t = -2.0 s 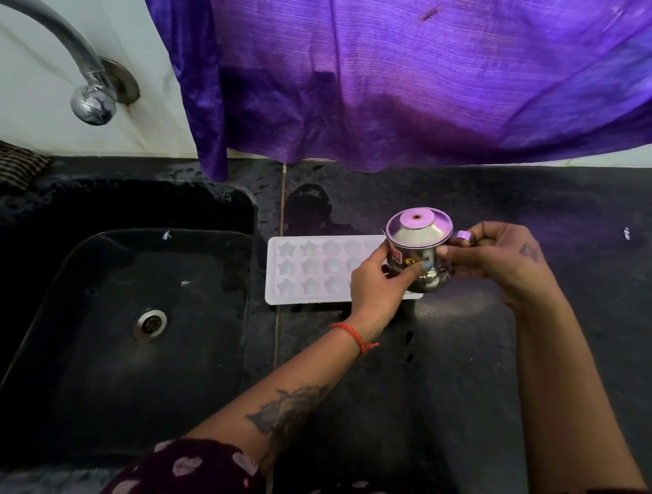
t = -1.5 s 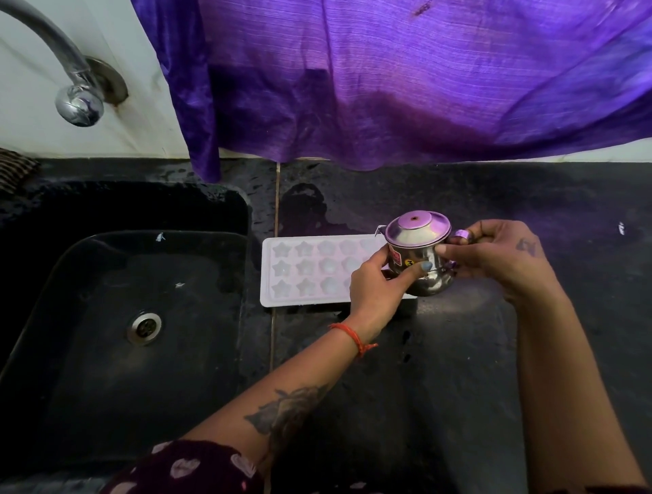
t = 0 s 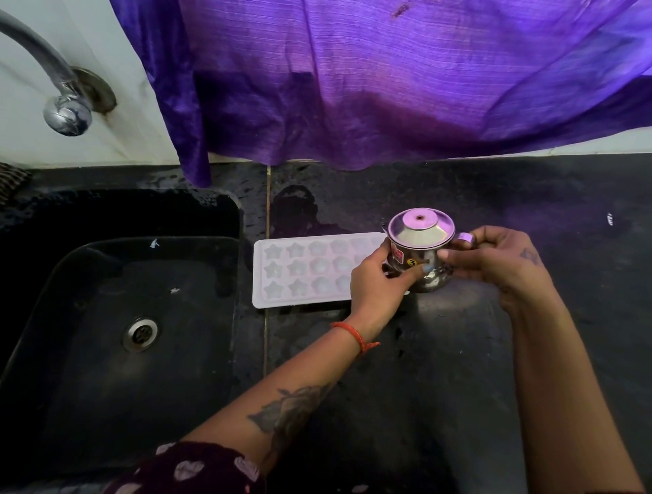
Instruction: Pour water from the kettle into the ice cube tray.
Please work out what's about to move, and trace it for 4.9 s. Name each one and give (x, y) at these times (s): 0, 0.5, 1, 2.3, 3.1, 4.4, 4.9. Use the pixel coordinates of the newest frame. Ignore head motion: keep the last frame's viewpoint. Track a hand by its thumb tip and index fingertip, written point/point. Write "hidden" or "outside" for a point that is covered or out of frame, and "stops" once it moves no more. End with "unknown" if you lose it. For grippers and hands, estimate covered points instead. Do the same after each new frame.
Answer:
small steel kettle with lid: (422, 247) (432, 251) (431, 251) (413, 240) (318, 254) (320, 255) (333, 249)
left hand: (430, 262)/(407, 238) (440, 265)/(421, 248) (438, 261)/(421, 249) (419, 258)/(397, 232) (331, 269)/(306, 252) (332, 266)/(316, 257) (346, 262)/(322, 247)
right hand: (436, 261)/(455, 250) (443, 255)/(464, 248) (439, 248)/(459, 243) (426, 251)/(448, 243) (327, 259)/(346, 245) (322, 255)/(342, 241) (345, 254)/(363, 240)

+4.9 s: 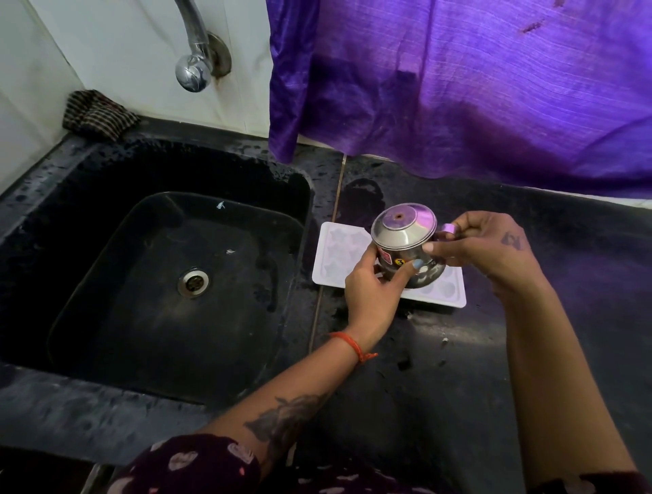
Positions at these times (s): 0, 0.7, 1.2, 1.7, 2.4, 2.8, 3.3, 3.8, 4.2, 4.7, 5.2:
small steel kettle with lid: (407, 243) (413, 254) (417, 257) (419, 254) (435, 263) (438, 268) (438, 267) (437, 263) (455, 267) (464, 273) (465, 273)
left hand: (417, 259)/(394, 240) (422, 267)/(403, 256) (426, 269)/(408, 257) (429, 268)/(408, 253) (444, 277)/(424, 263) (446, 280)/(427, 267) (444, 279)/(427, 266) (446, 277)/(426, 259) (463, 283)/(440, 259) (474, 288)/(455, 275) (473, 286)/(454, 272)
right hand: (420, 250)/(443, 241) (421, 255)/(444, 248) (424, 257)/(450, 251) (431, 260)/(454, 252) (448, 269)/(471, 261) (449, 266)/(470, 262) (446, 263)/(469, 260) (451, 267)/(474, 262) (471, 276)/(495, 271) (479, 274)/(501, 270) (478, 269)/(500, 266)

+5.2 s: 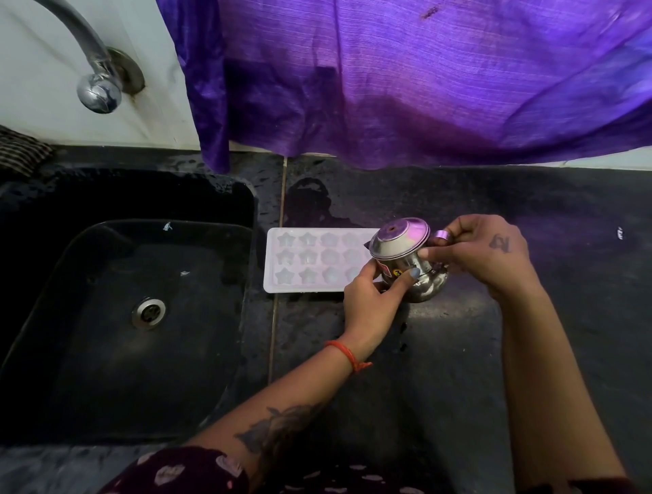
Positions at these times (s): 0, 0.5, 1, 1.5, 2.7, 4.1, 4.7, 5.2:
small steel kettle with lid: (406, 258) (408, 258) (414, 254) (430, 261) (431, 262) (451, 263) stops
left hand: (415, 269)/(399, 258) (415, 268)/(399, 259) (424, 267)/(401, 248) (439, 273)/(422, 261) (440, 270)/(424, 261) (458, 270)/(443, 260) (461, 273)/(445, 263) (462, 269)/(444, 255)
right hand: (415, 252)/(435, 246) (415, 251)/(436, 245) (434, 260)/(451, 250) (444, 257)/(462, 254) (444, 251)/(461, 248) (462, 253)/(481, 252) (465, 254)/(483, 252) (468, 254)/(487, 252)

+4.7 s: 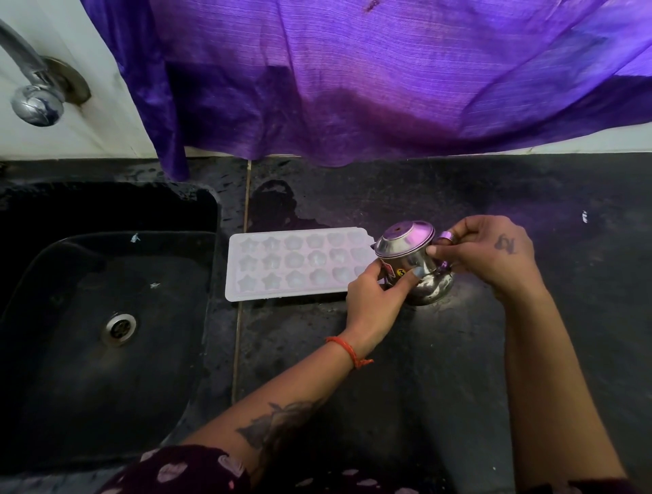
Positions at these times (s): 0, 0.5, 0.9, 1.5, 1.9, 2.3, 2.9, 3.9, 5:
small steel kettle with lid: (412, 261) (412, 257) (393, 254) (309, 265) (286, 268) (286, 269) (290, 270) (317, 271) (316, 273)
left hand: (420, 269)/(406, 259) (420, 265)/(404, 251) (404, 268)/(381, 246) (323, 275)/(303, 260) (299, 277)/(288, 272) (295, 278)/(287, 274) (302, 280)/(290, 272) (326, 282)/(313, 273) (325, 282)/(313, 275)
right hand: (422, 249)/(439, 246) (425, 250)/(442, 246) (414, 258)/(427, 250) (323, 265)/(336, 254) (290, 259)/(304, 249) (286, 259)/(301, 248) (293, 262)/(311, 253) (323, 261)/(335, 255) (321, 261)/(335, 254)

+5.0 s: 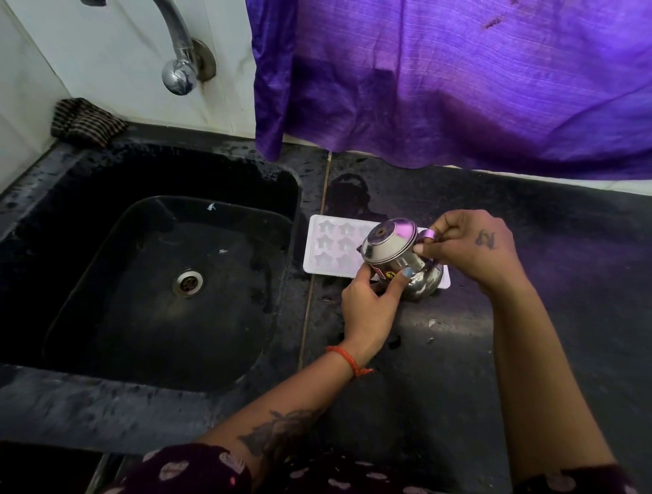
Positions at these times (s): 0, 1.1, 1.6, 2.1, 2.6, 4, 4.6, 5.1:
small steel kettle with lid: (400, 258) (427, 265) (427, 267) (428, 267) (428, 265) (444, 273) stops
left hand: (407, 268)/(393, 260) (435, 277)/(418, 267) (434, 278)/(418, 270) (436, 277)/(418, 266) (434, 275)/(417, 265) (449, 281)/(432, 276) (456, 284)/(439, 279) (454, 285)/(438, 278)
right hand: (409, 247)/(424, 243) (442, 254)/(454, 252) (438, 255)/(453, 252) (442, 257)/(456, 253) (442, 256)/(455, 252) (458, 261)/(471, 259) stops

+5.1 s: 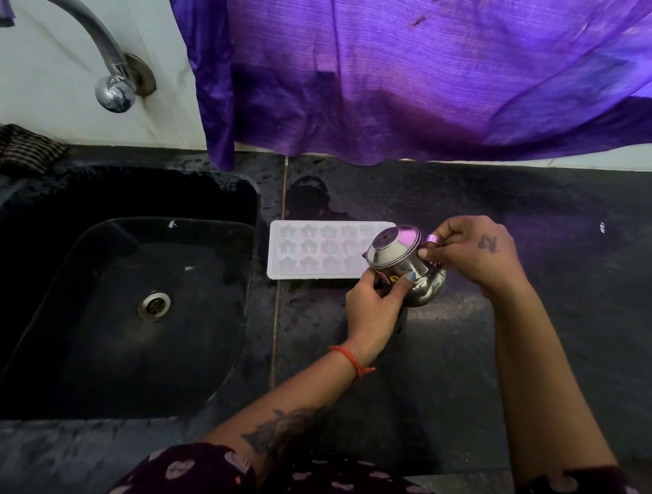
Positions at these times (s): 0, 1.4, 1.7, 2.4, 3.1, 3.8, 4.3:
small steel kettle with lid: (404, 264) (427, 266) (426, 267) (429, 265) (446, 270) stops
left hand: (411, 273)/(398, 269) (437, 273)/(422, 270) (433, 276)/(421, 271) (435, 275)/(418, 267) (460, 278)/(437, 276) (459, 277)/(441, 277) (452, 279)/(439, 275)
right hand: (414, 253)/(426, 247) (438, 252)/(449, 248) (437, 253)/(448, 250) (445, 258)/(455, 252) (460, 259)/(472, 255) (457, 256)/(470, 253) (458, 254)/(470, 252)

